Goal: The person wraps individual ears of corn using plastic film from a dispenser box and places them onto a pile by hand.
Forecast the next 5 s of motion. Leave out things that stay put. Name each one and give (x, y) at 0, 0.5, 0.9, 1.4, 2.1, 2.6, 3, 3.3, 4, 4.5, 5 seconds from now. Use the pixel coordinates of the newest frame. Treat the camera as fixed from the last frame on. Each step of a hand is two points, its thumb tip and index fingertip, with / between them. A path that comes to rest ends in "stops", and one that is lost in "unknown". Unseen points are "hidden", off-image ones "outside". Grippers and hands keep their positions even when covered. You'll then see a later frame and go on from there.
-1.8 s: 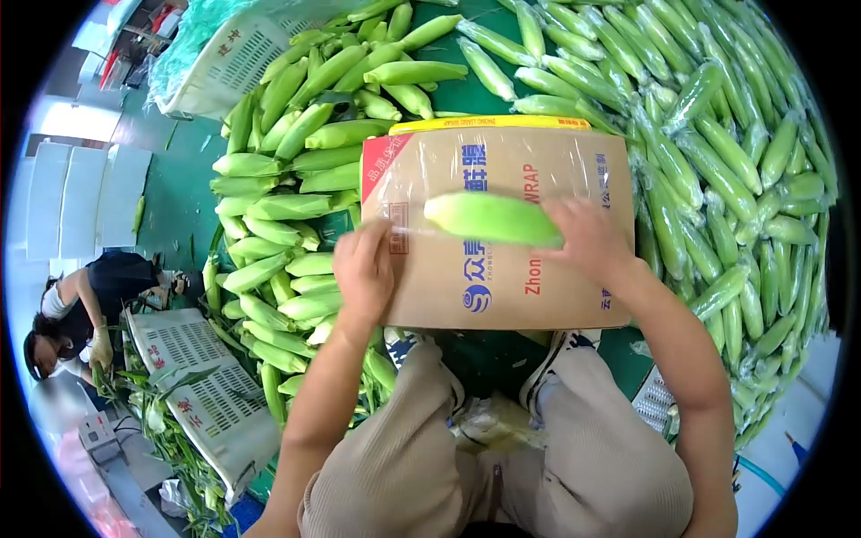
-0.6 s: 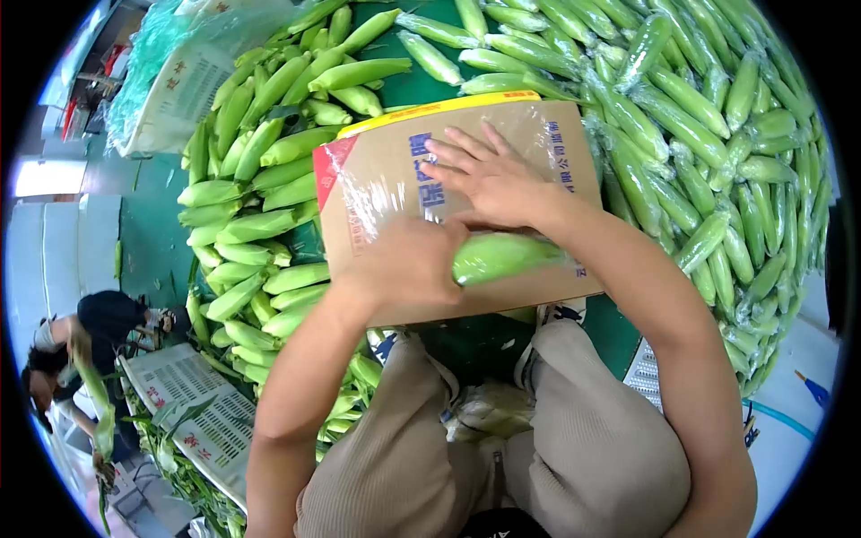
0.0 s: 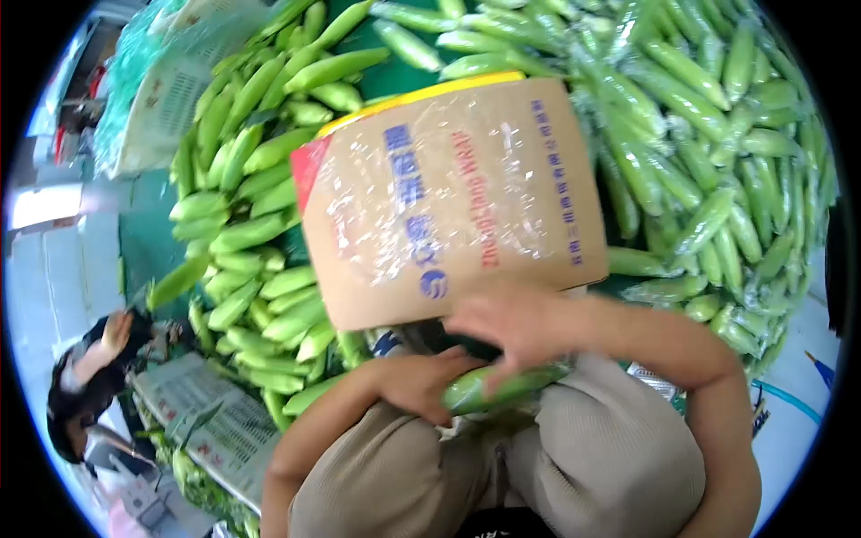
ear of corn: (495, 387) (381, 298) (711, 212) hidden hidden hidden hidden hidden hidden hidden hidden
ear of corn: hidden hidden hidden (259, 230) (439, 199) (436, 191) (434, 190) (435, 255) (449, 249) (443, 246) (407, 137)
clear plastic film: (437, 188) (437, 188) (437, 188) (437, 188) (433, 146) (425, 159) (424, 151) (435, 169) (441, 159) (437, 168) (423, 117)
left hand: (452, 420)/(483, 370) (334, 269)/(350, 213) (253, 269)/(243, 281) (294, 264)/(264, 225) (423, 241)/(407, 179) (379, 270)/(353, 230) (344, 254)/(341, 242) (382, 280)/(384, 279) (429, 280)/(431, 240) (439, 276)/(422, 226) (402, 149)/(388, 101)
right hand: (487, 371)/(451, 317) (450, 372)/(425, 326) (753, 168)/(741, 150) (558, 242)/(538, 211) (468, 219)/(447, 162) (483, 212)/(478, 160) (485, 212)/(480, 159) (474, 272)/(462, 222) (353, 191)/(358, 177) (440, 133)/(436, 82) (427, 168)/(419, 120)

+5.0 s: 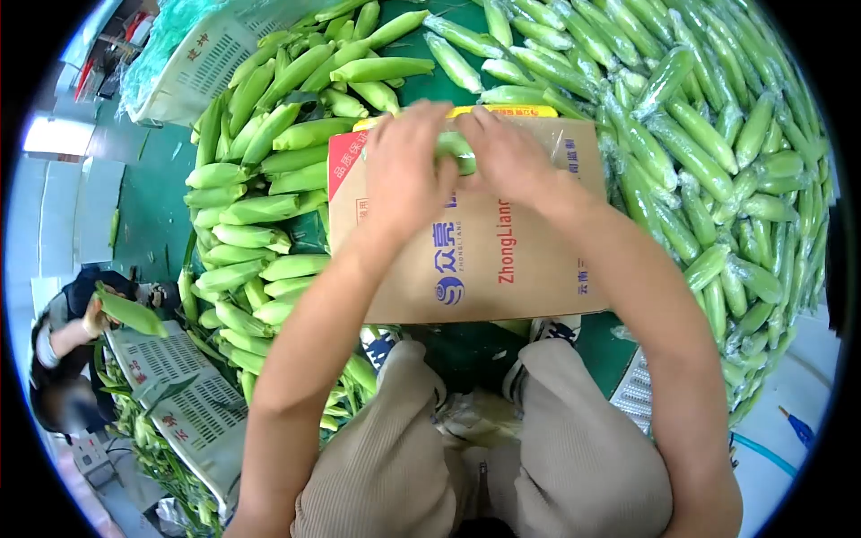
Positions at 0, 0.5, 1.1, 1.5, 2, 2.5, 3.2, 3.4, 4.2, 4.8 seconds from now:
ear of corn: (455, 148) (507, 268) (463, 399) (433, 293) hidden hidden hidden hidden hidden hidden
ear of corn: hidden hidden hidden hidden hidden (255, 312) (470, 201) (451, 198) (447, 175) (494, 225)
clear plastic film: (457, 134) (426, 183) (465, 198) (465, 198) (465, 198) (465, 198) (469, 157) (458, 155) (450, 145) (460, 159)
left hand: (450, 158)/(448, 111) (479, 290)/(481, 242) (430, 402)/(464, 382) (401, 255)/(407, 210) (270, 254)/(259, 249) (257, 312)/(258, 304) (459, 221)/(483, 171) (426, 234)/(396, 171) (433, 138)/(416, 108) (460, 243)/(475, 196)
right hand: (464, 181)/(466, 136) (460, 214)/(443, 173) (502, 417)/(475, 379) (489, 380)/(453, 298) (752, 166)/(749, 155) (610, 241)/(610, 201) (519, 206)/(525, 176) (495, 223)/(491, 174) (478, 211)/(476, 154) (464, 185)/(444, 158)

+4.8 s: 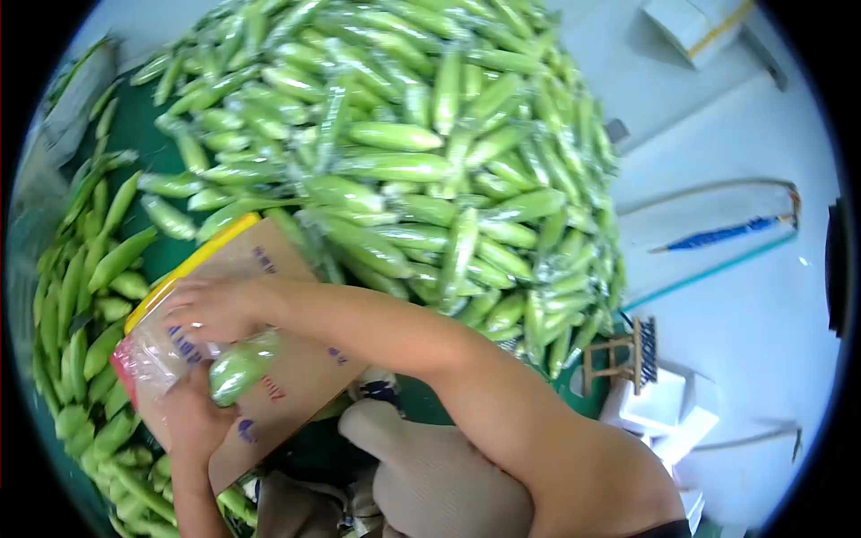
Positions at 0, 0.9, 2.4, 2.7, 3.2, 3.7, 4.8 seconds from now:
ear of corn: (239, 370) (217, 467) hidden hidden hidden hidden hidden
ear of corn: hidden hidden (190, 361) (224, 367) (185, 342) (250, 362) hidden
clear plastic film: (188, 330) (215, 335) (177, 328) (191, 335) (176, 315) (180, 349) hidden
left hand: (227, 400)/(211, 358) (185, 468)/(161, 435) (220, 420)/(177, 393) (185, 432)/(176, 421) (165, 331)/(138, 309) (243, 406)/(229, 368) outside
right hand: (201, 351)/(178, 336) (285, 482)/(251, 446) (234, 360)/(201, 322) (271, 373)/(231, 336) (226, 347)/(190, 309) (203, 346)/(174, 327) outside

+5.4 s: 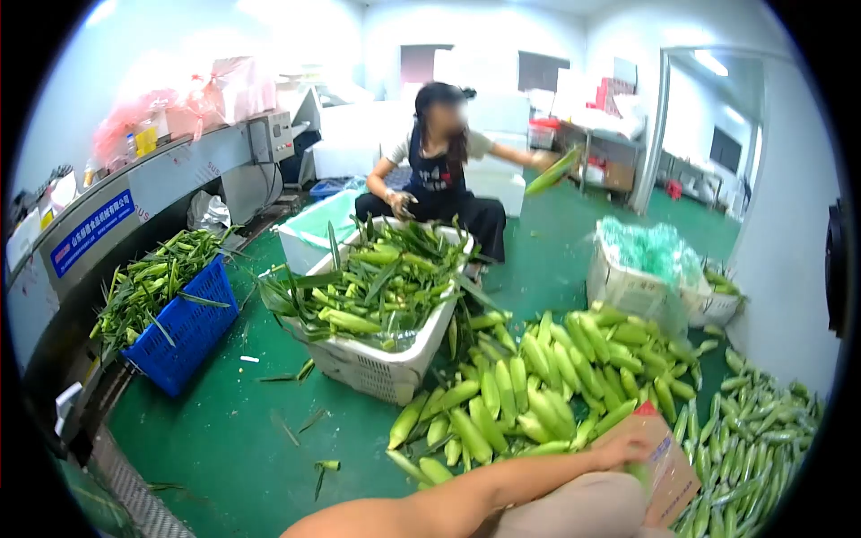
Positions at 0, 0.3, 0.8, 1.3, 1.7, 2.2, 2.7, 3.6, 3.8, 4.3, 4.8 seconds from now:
ear of corn: (640, 473) (743, 444) (734, 445) (725, 460) (711, 522) hidden hidden hidden hidden hidden hidden
ear of corn: hidden hidden hidden hidden hidden hidden hidden (653, 411) (673, 453) (669, 447) (665, 457)
clear plastic film: hidden (649, 459) (649, 459) (649, 459) (649, 459) (649, 459) (649, 459) (649, 459) (661, 461) (664, 446) (658, 453)
left hand: (634, 468)/(640, 461) (723, 500)/(732, 492) (719, 499)/(719, 494) (699, 503)/(718, 492) (662, 471)/(664, 471) (654, 480)/(656, 483) (525, 454)/(521, 444) (640, 422)/(655, 400) (665, 458)/(686, 449) (659, 457)/(671, 444) (644, 445)/(653, 434)
right hand: (678, 464)/(668, 454) (749, 451)/(739, 435) (735, 468)/(727, 450) (718, 487)/(716, 475) (696, 523)/(698, 525) unknown

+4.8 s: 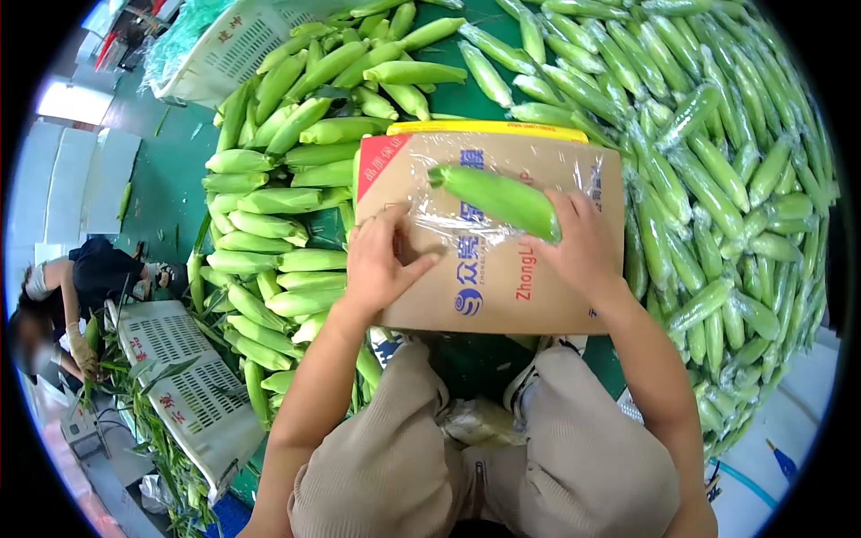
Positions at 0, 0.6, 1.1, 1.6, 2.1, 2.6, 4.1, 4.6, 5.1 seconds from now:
ear of corn: (498, 200) (475, 274) (481, 183) (517, 241) (481, 402) (528, 291) hidden hidden hidden
ear of corn: hidden hidden hidden hidden hidden hidden (523, 197) (486, 202) (482, 187)
clear plastic film: (484, 175) (481, 200) (487, 160) (462, 173) (477, 200) (477, 200) (500, 154) (480, 168) (486, 156)
left hand: (428, 244)/(419, 216) (426, 270)/(423, 266) (452, 143)/(445, 117) (484, 267)/(496, 216) (458, 391)/(476, 360) (549, 289)/(537, 256) (528, 227)/(540, 168) (394, 217)/(399, 206) (450, 155)/(432, 135)
right hand: (533, 239)/(550, 192) (518, 302)/(520, 251) (498, 216)/(501, 158) (484, 207)/(482, 177) (481, 360)/(462, 299) (530, 347)/(501, 328) (536, 221)/(550, 182) (527, 246)/(536, 203) (504, 223)/(518, 169)

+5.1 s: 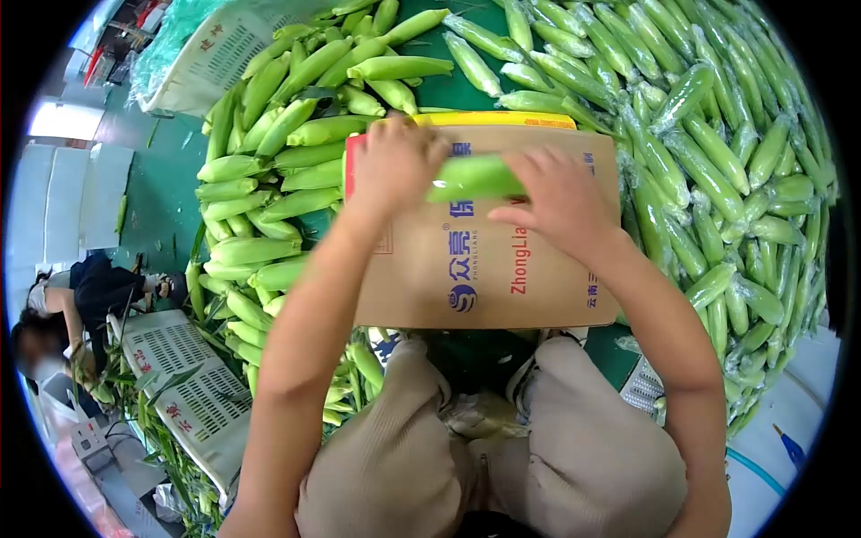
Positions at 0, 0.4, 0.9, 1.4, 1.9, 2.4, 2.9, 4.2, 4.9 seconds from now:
ear of corn: (474, 178) (496, 188) (510, 368) (446, 318) (765, 204) hidden hidden hidden hidden
ear of corn: hidden hidden hidden hidden hidden (310, 216) (500, 198) (470, 249) (526, 227)
clear plastic film: (478, 145) (475, 154) (455, 205) (475, 205) (475, 205) (475, 205) (505, 168) (469, 180) (460, 181)
left hand: (438, 146)/(419, 126) (470, 215)/(494, 162) (478, 384)/(498, 341) (405, 281)/(412, 250) (310, 195)/(304, 190) (313, 203)/(309, 205) (478, 217)/(501, 169) (469, 257)/(447, 223) (486, 247)/(490, 213)
right hand: (498, 214)/(510, 157) (487, 207)/(478, 184) (465, 226)/(447, 179) (486, 371)/(475, 326) (796, 207)/(788, 194) (593, 248)/(579, 211) (584, 222)/(590, 207) (485, 263)/(481, 211) (483, 183)/(469, 156)

